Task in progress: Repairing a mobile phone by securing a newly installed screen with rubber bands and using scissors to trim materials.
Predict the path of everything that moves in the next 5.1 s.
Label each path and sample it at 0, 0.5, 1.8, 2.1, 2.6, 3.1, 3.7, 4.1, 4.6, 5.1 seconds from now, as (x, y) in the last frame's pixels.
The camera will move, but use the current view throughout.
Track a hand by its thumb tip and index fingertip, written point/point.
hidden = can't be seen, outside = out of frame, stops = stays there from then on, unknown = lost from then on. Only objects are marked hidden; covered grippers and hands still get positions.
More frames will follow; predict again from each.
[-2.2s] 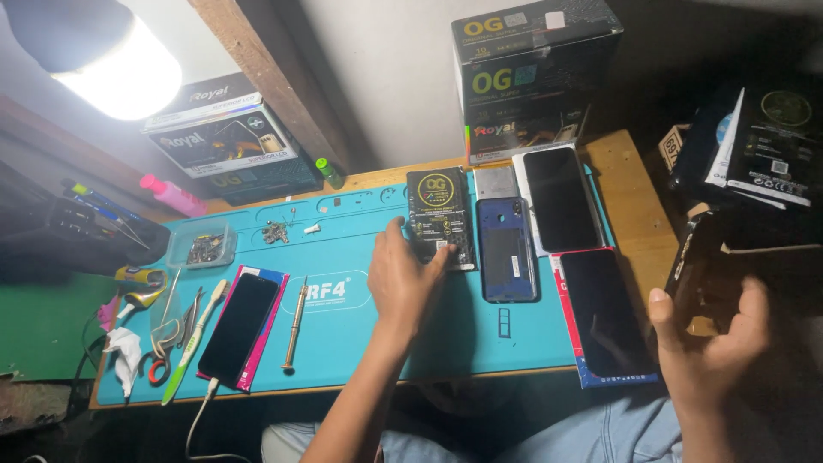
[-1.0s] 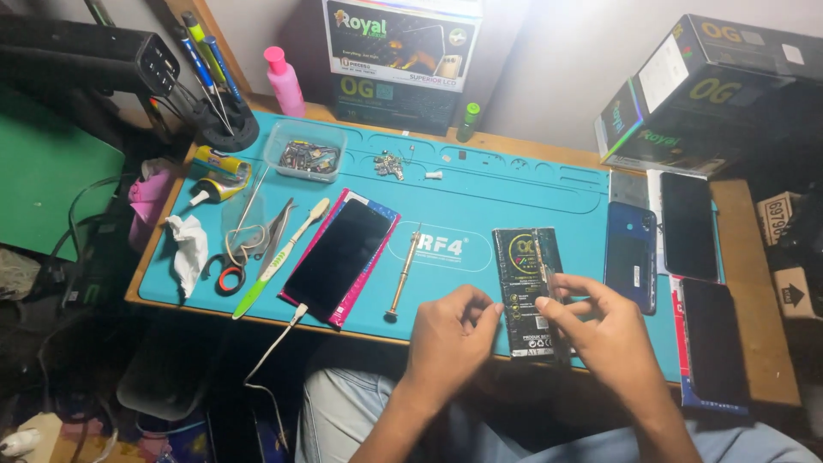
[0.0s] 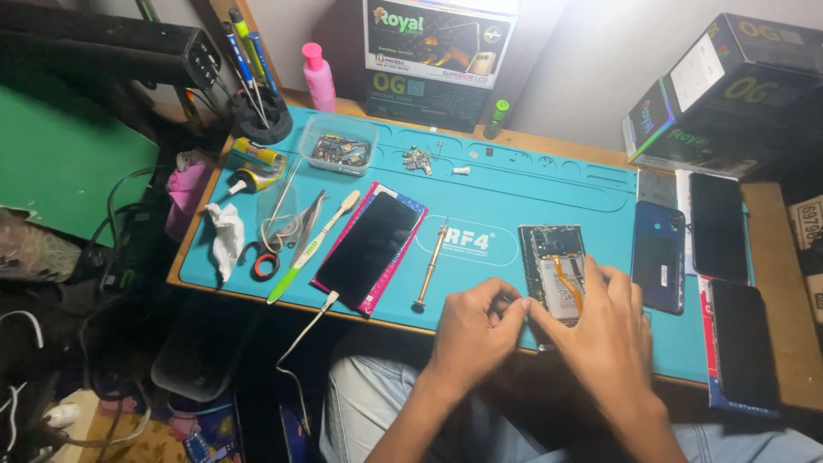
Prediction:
black OG screen protector package: (540, 286) (573, 242) (577, 248) stops
opened phone with orange flex cable: (562, 280) (590, 236) stops
black and orange scissors: (273, 247) (273, 247) (277, 256) (278, 248) (347, 279) (524, 319) (444, 356) (420, 366) outside (226, 411)
left hand: (522, 306)/(517, 307) (516, 315)/(516, 314) (279, 269)/(272, 277) (242, 247)/(262, 254) (333, 281)/(350, 274) (510, 376)/(504, 354) (462, 374)/(461, 362) (450, 400)/(455, 399) outside/(366, 450) (295, 436)/(299, 402)
right hand: (532, 307)/(588, 263) (573, 263)/(609, 213) (545, 293)/(554, 295) (549, 286)/(557, 290) (458, 285)/(449, 238) (532, 333)/(499, 306) (593, 316)/(559, 296) (590, 330)/(567, 308) (576, 342)/(565, 330) (563, 335)/(553, 325)

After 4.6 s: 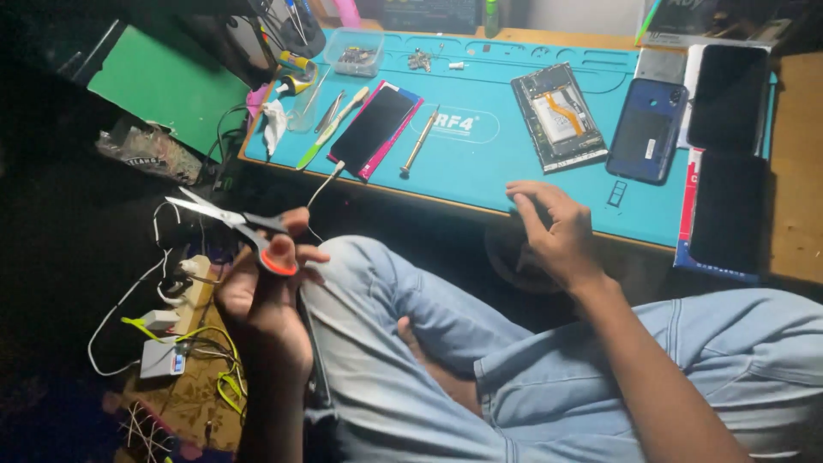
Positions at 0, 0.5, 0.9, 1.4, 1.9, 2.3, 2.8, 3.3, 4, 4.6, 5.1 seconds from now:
black and orange scissors: (244, 228) (195, 180) (192, 205) (213, 204) (236, 207) (242, 210) (237, 203) (250, 206) (254, 215) (258, 218) (260, 220)
left hand: (278, 250)/(297, 231) (242, 206)/(249, 189) (224, 215)/(216, 210) (235, 212)/(229, 205) (257, 215)/(253, 213) (264, 216)/(257, 215) (263, 212)/(263, 214) (274, 213)/(273, 214) (279, 220)/(278, 224) stops
right hand: (520, 202)/(510, 192) (514, 201)/(506, 194) (413, 259)/(416, 259) (406, 251)/(412, 228) (398, 239)/(399, 225) (392, 235)/(389, 225) (392, 280)/(408, 275) (475, 282)/(483, 289) (402, 297)/(420, 292) (373, 289)/(382, 269) (413, 265)/(426, 260)

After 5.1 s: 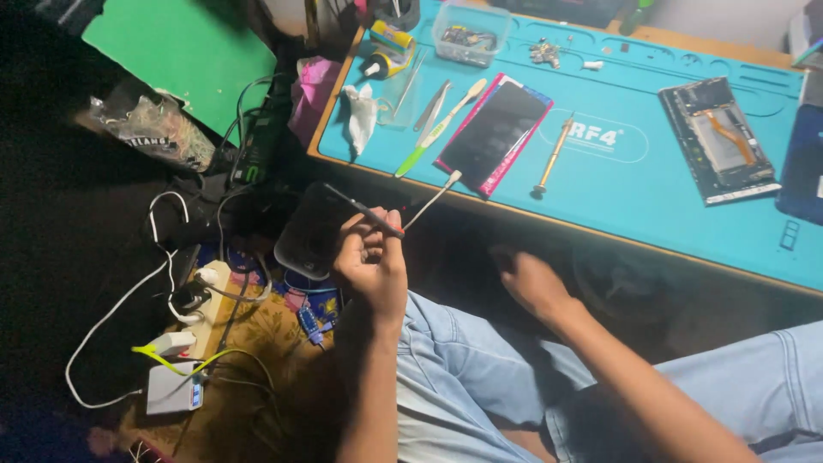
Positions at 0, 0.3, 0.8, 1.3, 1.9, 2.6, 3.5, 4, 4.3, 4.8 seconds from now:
black and orange scissors: (366, 212) (483, 231) outside outside (560, 199) (605, 198) (636, 141) (650, 152) (660, 164) (645, 180)
thin clear plastic strip: hidden (574, 258) (697, 266) outside (668, 164) (653, 179) (643, 200) (648, 199) (651, 198) (655, 197)
left hand: (393, 214)/(385, 215) (517, 254)/(526, 239) outside outside (586, 248)/(600, 217) (628, 234)/(626, 217) (673, 169)/(667, 149) (689, 192)/(683, 155) (696, 198)/(691, 168) (673, 207)/(658, 188)
right hand: (491, 270)/(501, 265) (582, 296)/(567, 275) (804, 346)/(779, 316) outside/(819, 290) (686, 165)/(670, 151) (669, 180)/(664, 165) (689, 186)/(658, 182) (639, 192)/(663, 184) (652, 190)/(677, 187) (668, 184)/(677, 174)

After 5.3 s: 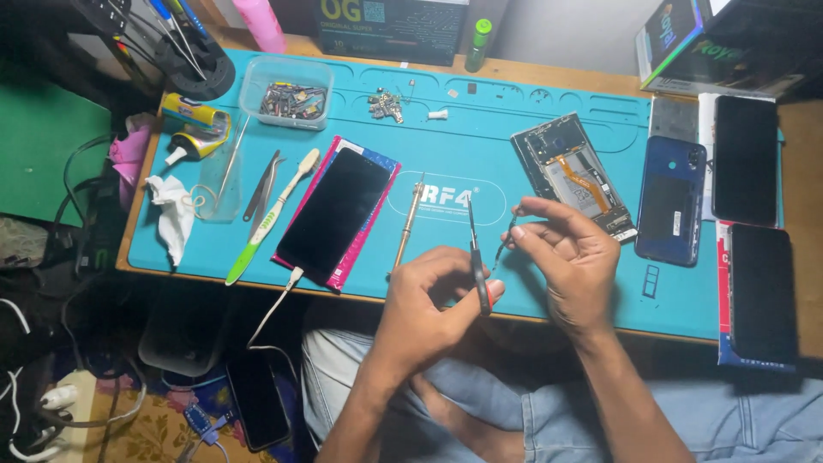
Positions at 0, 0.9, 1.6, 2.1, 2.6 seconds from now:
black and orange scissors: (476, 257) (489, 248) (493, 257) (489, 249) (473, 248)
left hand: (497, 289)/(487, 283) (487, 287)/(472, 291) (490, 302)/(463, 301) (489, 288)/(453, 287) (487, 287)/(455, 290)
right hand: (515, 234)/(527, 203) (515, 223)/(527, 205) (512, 225)/(519, 214) (516, 234)/(518, 218) (538, 236)/(527, 221)

